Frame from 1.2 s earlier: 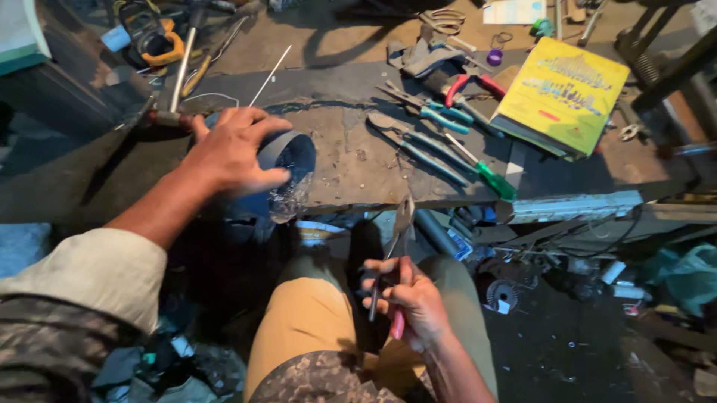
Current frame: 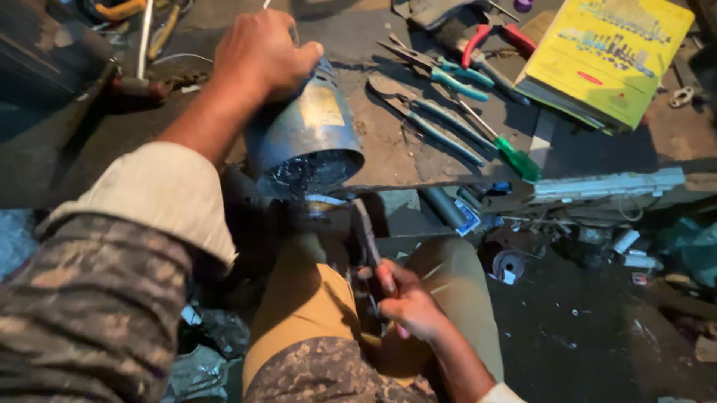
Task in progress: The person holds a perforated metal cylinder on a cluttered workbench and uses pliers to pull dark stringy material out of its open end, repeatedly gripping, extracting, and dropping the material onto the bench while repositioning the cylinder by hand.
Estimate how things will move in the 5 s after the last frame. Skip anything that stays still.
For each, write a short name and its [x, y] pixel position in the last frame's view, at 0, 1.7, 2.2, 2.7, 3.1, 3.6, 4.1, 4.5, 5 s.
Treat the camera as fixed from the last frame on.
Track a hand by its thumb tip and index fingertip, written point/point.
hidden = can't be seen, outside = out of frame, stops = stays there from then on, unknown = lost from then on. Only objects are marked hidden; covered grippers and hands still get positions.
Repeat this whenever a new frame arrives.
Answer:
pliers with one red handle: [375, 263] [403, 259] [390, 282] [396, 279] [399, 276] [403, 277] [407, 275] [402, 250] [375, 194]
tangled clump of dark wire: hidden hidden hidden [346, 188] [340, 200] [352, 206] [350, 204] [341, 206] [337, 196]
left hand: [324, 51]/[289, 28] [314, 56]/[291, 32] [346, 191]/[310, 184] [352, 214]/[336, 191] [333, 209]/[325, 204] [343, 217]/[335, 209] [336, 203]/[344, 175] [319, 210]/[328, 180] [312, 208]/[319, 191]
right hand: [387, 309]/[384, 283] [414, 306]/[386, 266] [404, 319]/[378, 290] [407, 313]/[383, 283] [409, 309]/[387, 280] [412, 312]/[389, 281] [416, 313]/[392, 282] [417, 299]/[405, 266] [393, 236]/[391, 222]

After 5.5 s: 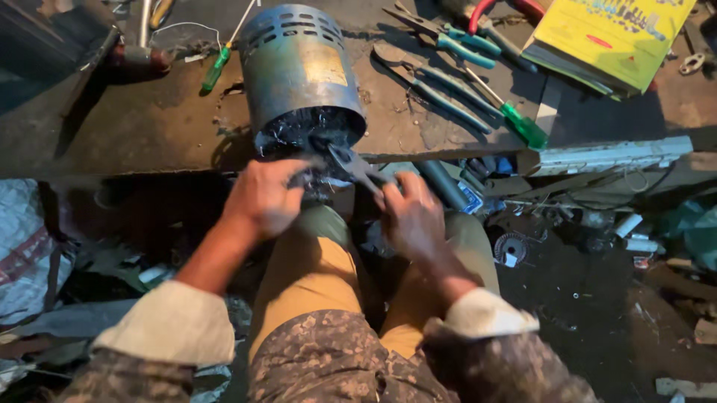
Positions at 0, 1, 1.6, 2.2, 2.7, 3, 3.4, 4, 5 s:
perforated metal cylinder: [301, 81] [301, 81] [312, 80] [360, 71] [349, 67] [333, 76] [323, 91] [317, 90] [327, 97]
pliers with one red handle: [367, 176] [417, 240] [416, 243] [417, 254] [416, 258] [411, 255] [360, 208] [345, 183] [366, 179]
tangled clump of dark wire: [318, 182] [141, 101] [160, 120] stops
left hand: [295, 192]/[317, 161] [133, 101]/[138, 66] [320, 115]/[324, 20] [382, 58]/[395, 9] [366, 67]/[398, 21] [331, 79]/[380, 34] [332, 129]/[355, 63] [361, 86]/[360, 55] [357, 94]/[358, 63]
right hand: [383, 205]/[386, 195] [421, 277]/[401, 241] [416, 278]/[402, 250] [417, 278]/[405, 249] [415, 274]/[404, 252] [411, 281]/[397, 255] [376, 257]/[348, 224] [360, 220]/[337, 188] [374, 207]/[377, 194]

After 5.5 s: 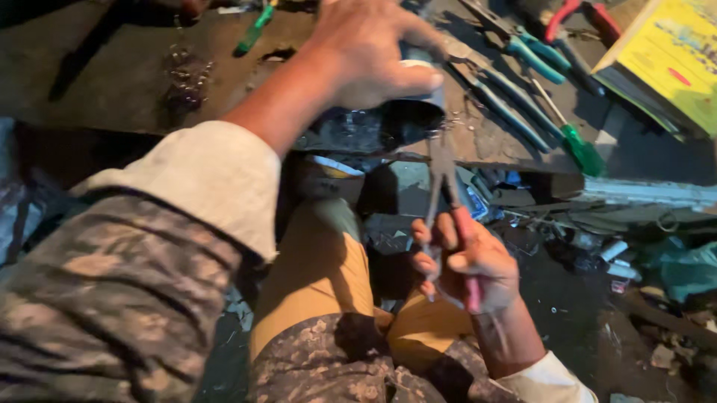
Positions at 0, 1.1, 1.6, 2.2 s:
perforated metal cylinder: [375, 84] [379, 60] stops
pliers with one red handle: [448, 213] [430, 256] [438, 259] [435, 243]
left hand: [432, 87]/[435, 49] [317, 192]/[309, 177] [436, 171]/[411, 115] [464, 124]/[447, 100]
right hand: [448, 259]/[442, 237] [434, 289]/[412, 256] [437, 280]/[421, 243] [431, 280]/[424, 253]

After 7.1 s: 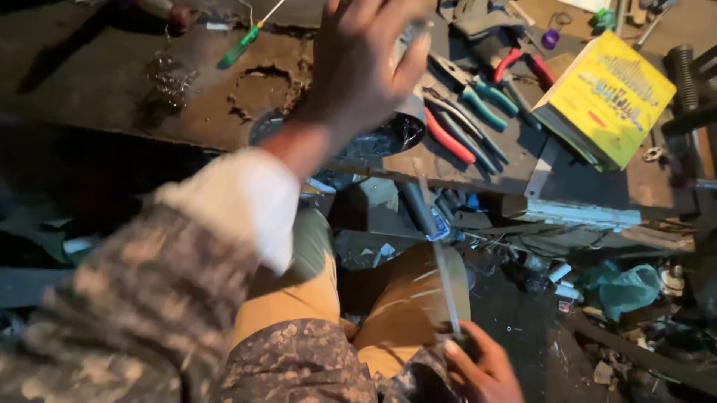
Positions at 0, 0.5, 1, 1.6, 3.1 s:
perforated metal cylinder: [375, 95] [364, 81] [364, 81] [364, 83] [359, 93]
pliers with one red handle: [443, 129] [443, 129] [443, 129] [460, 119] [399, 191]
large green-handled screwdriver: [446, 285] [508, 109] [512, 117] stops
left hand: [425, 54]/[419, 35] [426, 198]/[407, 133] [425, 213]/[423, 158] [337, 150]/[331, 45] [426, 69]/[396, 24]
right hand: [447, 339]/[440, 323] [520, 137]/[536, 112] [423, 136]/[431, 117] [420, 135]/[425, 106] [388, 239]/[355, 202]

